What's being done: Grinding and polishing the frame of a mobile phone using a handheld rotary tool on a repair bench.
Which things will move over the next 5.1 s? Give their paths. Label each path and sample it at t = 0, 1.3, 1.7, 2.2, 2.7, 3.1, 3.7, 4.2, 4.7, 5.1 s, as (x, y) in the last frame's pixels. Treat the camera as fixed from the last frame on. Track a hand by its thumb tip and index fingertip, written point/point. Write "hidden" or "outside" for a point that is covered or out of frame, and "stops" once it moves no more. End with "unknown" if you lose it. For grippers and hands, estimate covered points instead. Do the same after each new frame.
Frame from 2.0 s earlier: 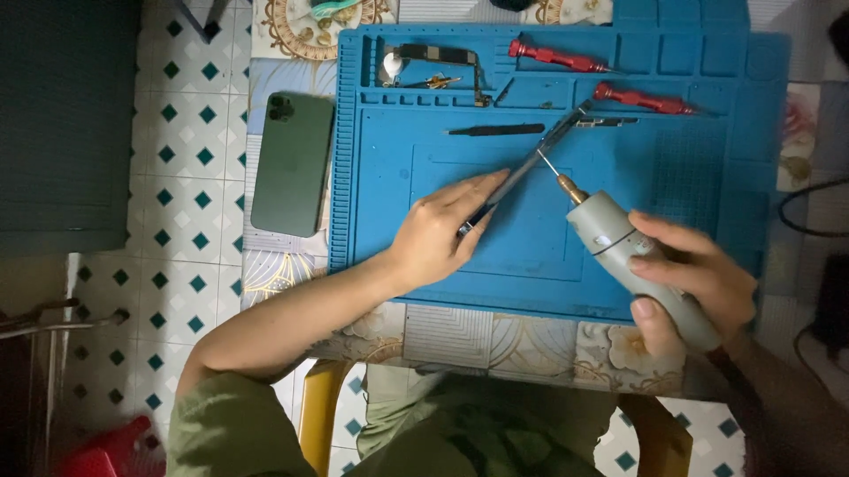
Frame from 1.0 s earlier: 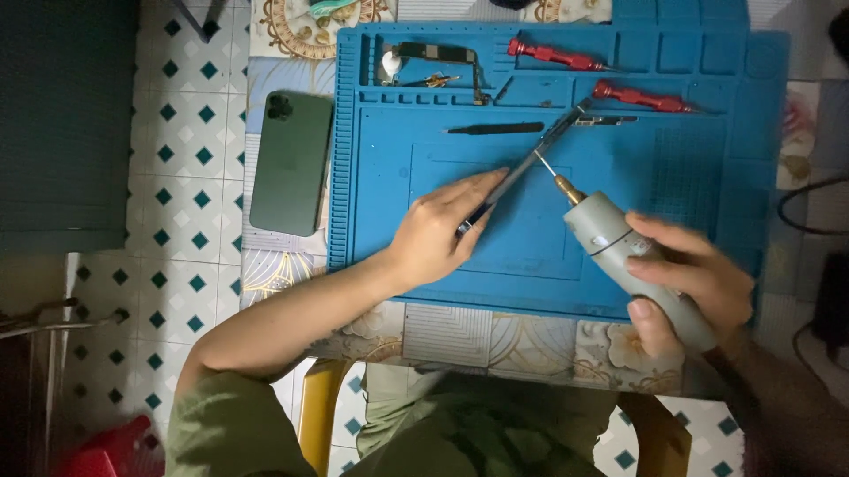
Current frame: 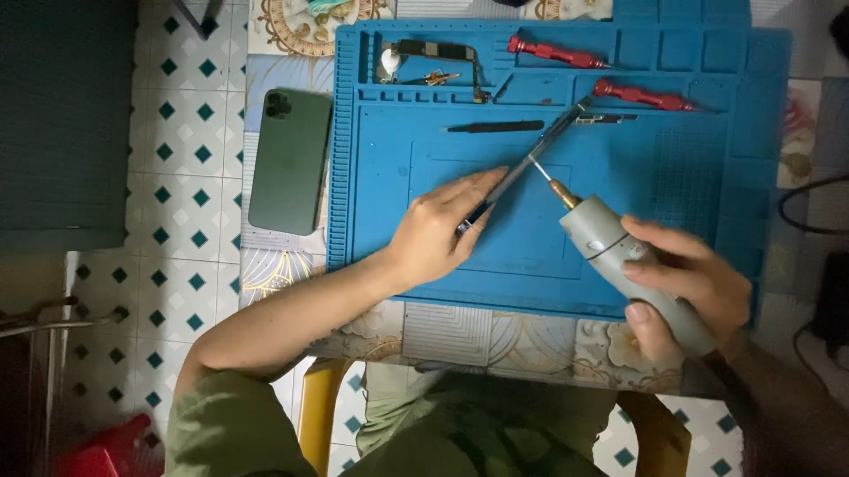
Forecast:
right hand: (637, 302)/(632, 270) (634, 307)/(624, 274) (637, 303)/(632, 274) (648, 300)/(641, 263) stops

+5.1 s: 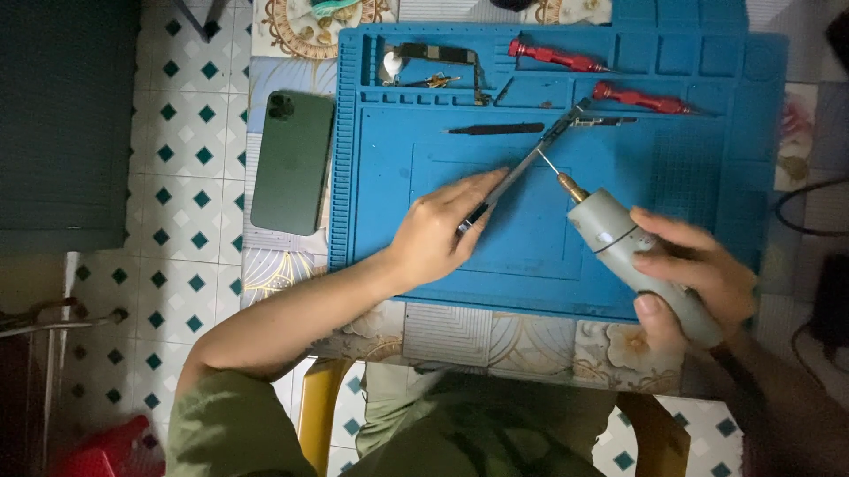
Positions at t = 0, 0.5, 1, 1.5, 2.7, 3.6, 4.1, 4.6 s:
grey handheld rotary tool: (637, 260) (629, 267) (632, 264) (628, 268) (619, 276) (619, 276) (629, 270) (617, 280)
right hand: (646, 296)/(639, 262) (639, 305)/(631, 271) (643, 301)/(636, 270) (638, 303)/(632, 273) (631, 312)/(621, 283) (633, 314)/(625, 284) (641, 305)/(634, 275) (631, 317)/(617, 288)

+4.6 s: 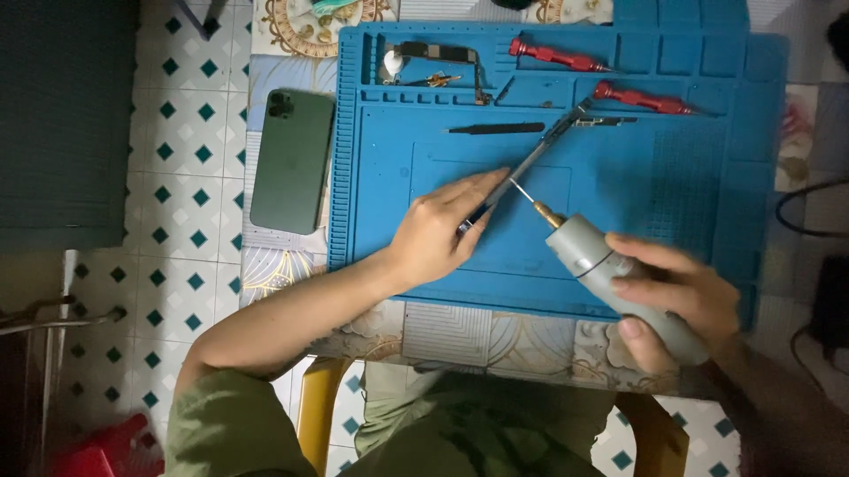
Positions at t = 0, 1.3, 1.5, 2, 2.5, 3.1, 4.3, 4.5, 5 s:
grey handheld rotary tool: (617, 281) (624, 282) (631, 277) (630, 278) (627, 279) (623, 284) (631, 274) stops
right hand: (631, 318)/(617, 289) (633, 320)/(624, 289) (642, 315)/(631, 284) (639, 315)/(633, 285) (636, 317)/(629, 286) (632, 320)/(628, 291) (638, 310)/(638, 280) (644, 309)/(637, 277) (640, 315)/(638, 285)

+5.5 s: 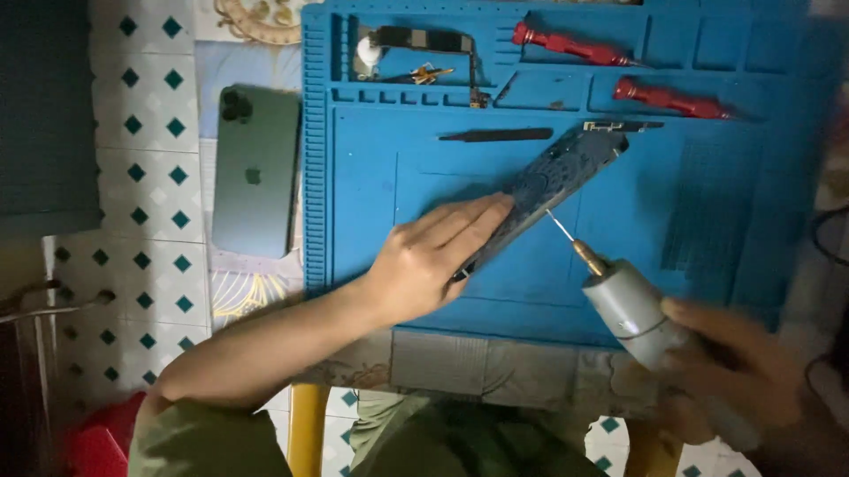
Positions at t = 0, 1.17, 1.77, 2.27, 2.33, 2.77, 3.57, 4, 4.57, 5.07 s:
grey handheld rotary tool: (659, 343) hidden (672, 423) (675, 425) (677, 420) (657, 380) (657, 359) (648, 369) (648, 369) (661, 354)
left hand: (464, 243)/(504, 208) (488, 226)/(506, 195) (487, 224)/(502, 194) (483, 227)/(502, 196) (483, 227)/(502, 196) (485, 228)/(503, 196) (492, 241)/(501, 197) (494, 242)/(501, 195) (490, 238)/(502, 196) (488, 235)/(501, 195)

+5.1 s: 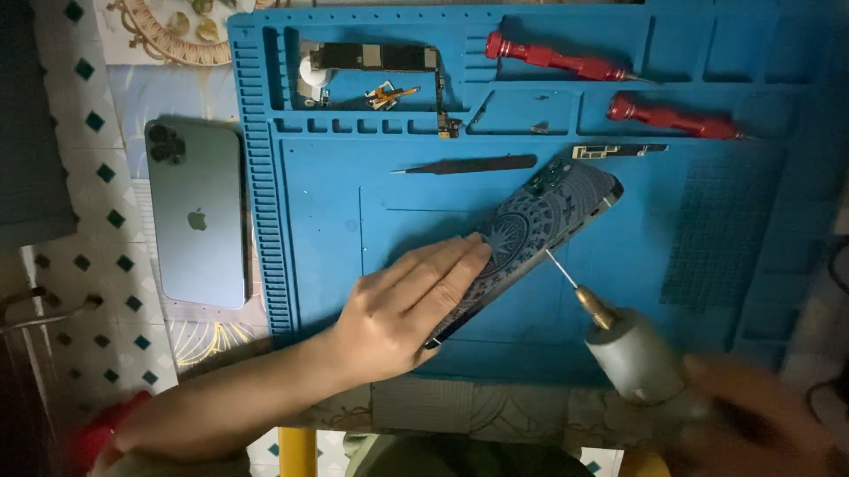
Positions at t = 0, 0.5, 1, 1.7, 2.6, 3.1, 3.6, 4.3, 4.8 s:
grey handheld rotary tool: (659, 384) (661, 388) (661, 387) (651, 401) (658, 390) (648, 401) (637, 400) (650, 367) (678, 334)
left hand: (465, 294)/(478, 254) (467, 300)/(476, 253) (468, 298)/(477, 253) (468, 300)/(477, 255) (461, 295)/(476, 253) (467, 299)/(474, 255) (469, 300)/(476, 253) (447, 298)/(473, 260) (451, 299)/(468, 259)
right hand: (689, 446)/(685, 362) (695, 448)/(693, 371) (689, 427)/(668, 374) (689, 450)/(689, 382) (683, 451)/(686, 375) (675, 457)/(675, 377) (665, 443)/(673, 373) (666, 406)/(663, 337) (688, 357)/(678, 319)

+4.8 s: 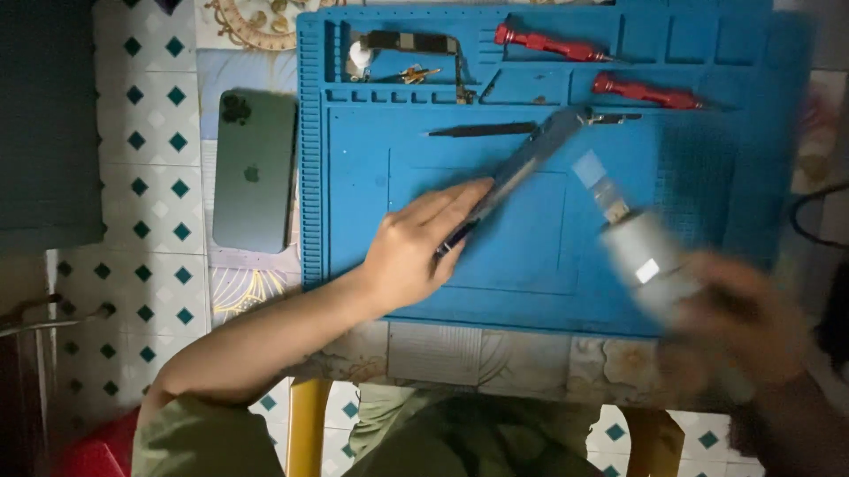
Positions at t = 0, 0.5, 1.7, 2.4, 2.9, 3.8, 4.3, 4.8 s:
grey handheld rotary tool: (666, 291) (748, 207) (640, 300) (637, 317) (656, 251) (643, 247) (678, 223) (713, 209)
phone housing with patterned back: (511, 179) (492, 168) (524, 235) stops
left hand: (465, 230)/(479, 189) (461, 208)/(471, 174) (548, 324)/(565, 272) (692, 331)/(700, 265) (713, 224)/(705, 229) (691, 222)/(692, 205) (721, 222)/(706, 125) (300, 1)/outside
right hand: (675, 309)/(666, 280) (689, 247)/(773, 241) (616, 358)/(603, 383) (660, 425)/(636, 415) outside outside unknown

